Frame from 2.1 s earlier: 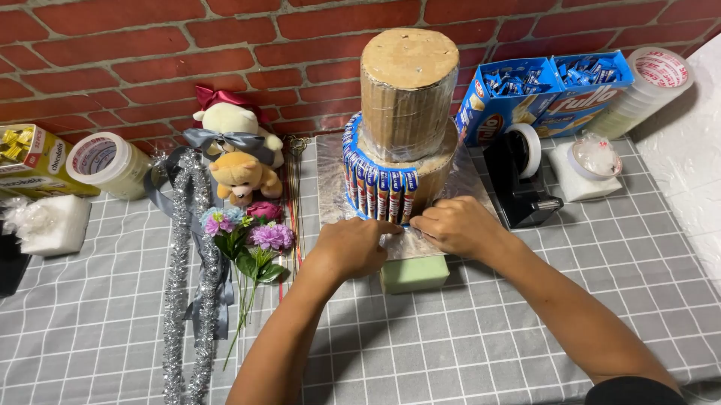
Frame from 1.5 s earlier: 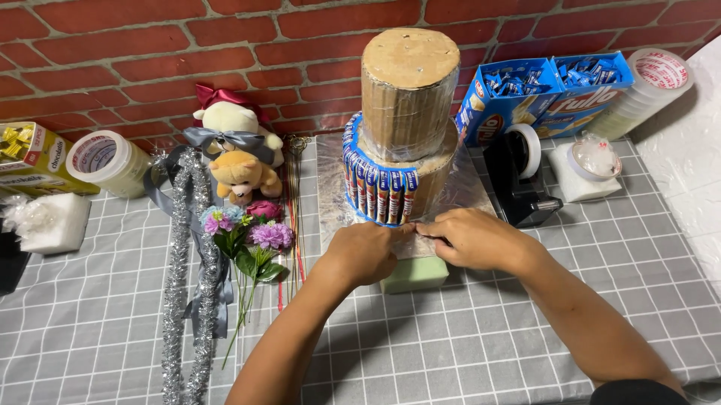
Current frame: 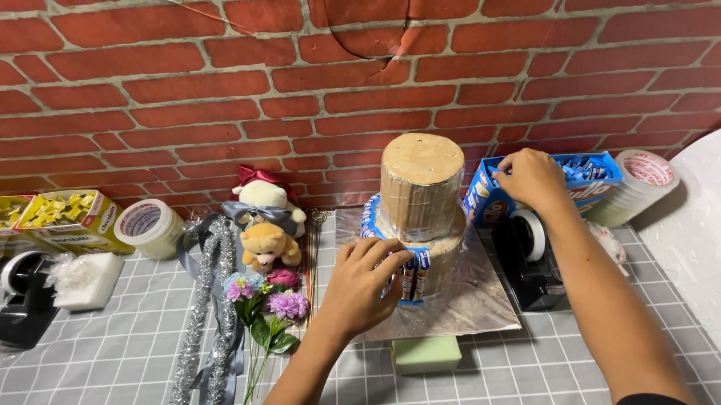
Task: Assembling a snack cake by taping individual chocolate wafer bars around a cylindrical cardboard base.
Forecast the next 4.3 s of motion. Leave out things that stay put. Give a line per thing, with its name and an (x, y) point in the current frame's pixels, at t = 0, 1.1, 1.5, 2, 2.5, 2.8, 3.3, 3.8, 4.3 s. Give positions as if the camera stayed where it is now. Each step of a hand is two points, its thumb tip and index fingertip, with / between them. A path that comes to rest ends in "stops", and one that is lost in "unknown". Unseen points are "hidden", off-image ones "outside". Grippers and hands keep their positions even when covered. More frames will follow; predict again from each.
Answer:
blue-wrapped chocolate wafer bar: hidden (505, 211) (435, 277) (431, 273) (429, 272) (429, 273) (428, 270) stops
left hand: (396, 276)/(409, 258) (394, 271)/(406, 255) (419, 280)/(407, 253) (426, 283)/(407, 253) (427, 286)/(408, 257) (428, 283)/(408, 261) (428, 288)/(421, 246) stops
right hand: (499, 175)/(500, 173) (545, 185)/(542, 182) (442, 251)/(435, 251) (435, 249)/(432, 249) (434, 244)/(434, 244) (433, 247)/(434, 248) (442, 276)/(436, 255) (454, 273)/(432, 246) (558, 277)/(558, 271)

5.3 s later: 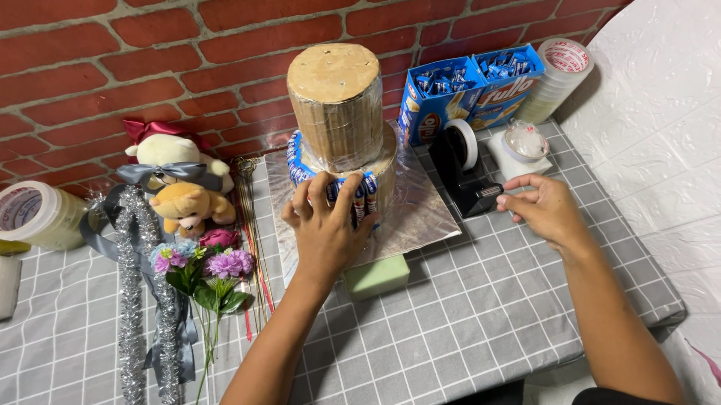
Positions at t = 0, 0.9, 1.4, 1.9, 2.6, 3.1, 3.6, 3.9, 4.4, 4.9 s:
right hand: (502, 201)/(503, 188) (489, 210)/(480, 200) (372, 180)/(370, 175) (371, 187)/(371, 175) (367, 184)/(368, 175) (391, 174)/(380, 155) (489, 190)/(488, 187) (489, 178)/(484, 173) (500, 205)/(499, 195) (494, 222)/(483, 217)

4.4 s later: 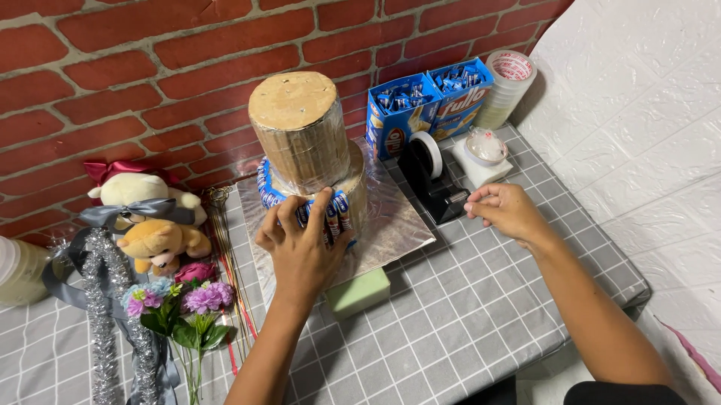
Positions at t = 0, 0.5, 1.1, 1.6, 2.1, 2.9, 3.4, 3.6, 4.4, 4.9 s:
left hand: (349, 238)/(328, 192) (349, 227)/(329, 196) (350, 236)/(327, 192) (344, 239)/(325, 190) (334, 273)/(341, 264) (337, 279)/(338, 268) (335, 280)/(334, 272) (337, 281)/(335, 275) (334, 278)/(336, 274) (303, 224)/(298, 226)
right hand: (468, 208)/(467, 199) (464, 225)/(454, 221) (393, 272)/(360, 249) (381, 269)/(352, 245) (383, 262)/(358, 246) (369, 244)/(360, 235) (360, 241)/(361, 239) (362, 243)/(363, 239) (389, 136)/(390, 134) (387, 102)/(388, 101)

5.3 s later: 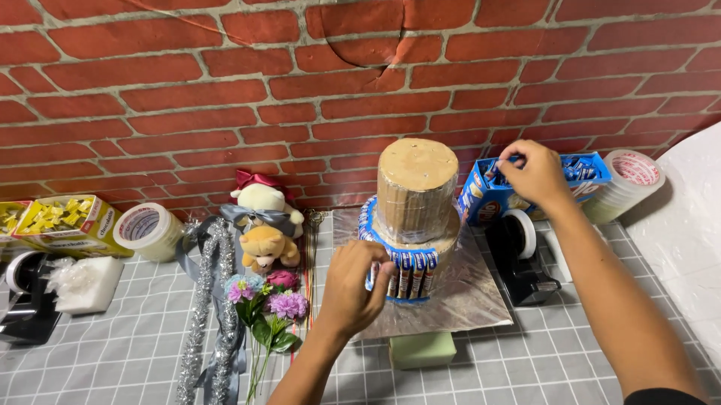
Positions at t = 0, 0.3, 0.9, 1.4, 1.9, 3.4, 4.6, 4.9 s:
blue-wrapped chocolate wafer bar: (504, 166) (518, 164) (444, 276) (438, 268) stops
left hand: (390, 264)/(385, 267) (371, 256)/(371, 270) (428, 276)/(428, 252) (437, 284)/(428, 249) (430, 282)/(424, 252) (436, 287)/(433, 249) stops
right hand: (501, 162)/(502, 161) (555, 150)/(555, 149) (457, 249)/(455, 243) (445, 249)/(444, 246) (441, 247)/(436, 246) (549, 284)/(550, 270) (443, 250)/(440, 246) (438, 250)/(436, 246)

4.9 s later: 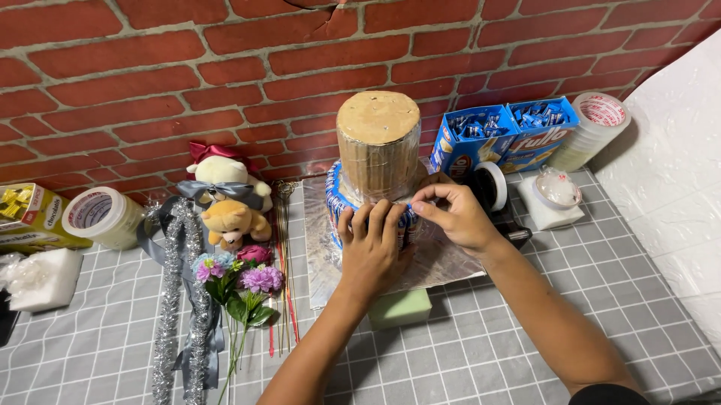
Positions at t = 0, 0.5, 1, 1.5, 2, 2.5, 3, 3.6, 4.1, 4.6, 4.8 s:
left hand: (412, 246)/(402, 205) (409, 249)/(402, 205) (412, 244)/(395, 212) (405, 247)/(403, 197) (407, 249)/(403, 202) (408, 249)/(402, 202) (408, 249)/(402, 202) (409, 249)/(404, 203) (412, 250)/(404, 202) (413, 251)/(404, 202) (392, 241)/(405, 202)
right hand: (409, 207)/(407, 204) (410, 213)/(410, 190) (413, 213)/(405, 200) (454, 202)/(448, 177) (513, 227)/(511, 227) (520, 229)/(518, 212) (521, 250)/(521, 243) (505, 269)/(464, 243) (452, 270)/(415, 263) (443, 266)/(412, 261) (440, 264)/(410, 270)

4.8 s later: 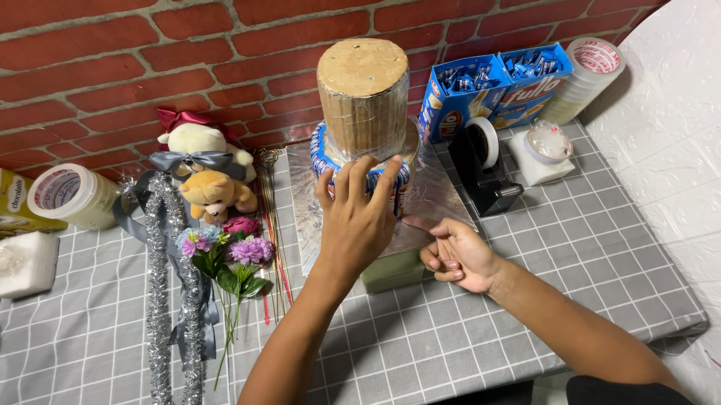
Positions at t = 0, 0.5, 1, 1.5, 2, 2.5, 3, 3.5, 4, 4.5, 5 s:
left hand: (383, 204)/(396, 161) (382, 245)/(392, 233) (383, 248)/(390, 227) (382, 249)/(389, 227) (381, 249)/(388, 227) (383, 246)/(389, 238) (393, 248)/(399, 231) (381, 255)/(386, 245) (367, 250)/(373, 241) (341, 232)/(342, 220) (361, 205)/(373, 181)
right hand: (433, 225)/(403, 233) (434, 231)/(408, 220) (431, 225)/(407, 219) (412, 215)/(411, 210) (415, 218)/(415, 217) (432, 224)/(419, 220) (431, 223)/(417, 218) (430, 222)/(416, 218) (421, 233)/(403, 225) (440, 194)/(434, 188) (462, 82)/(465, 74)

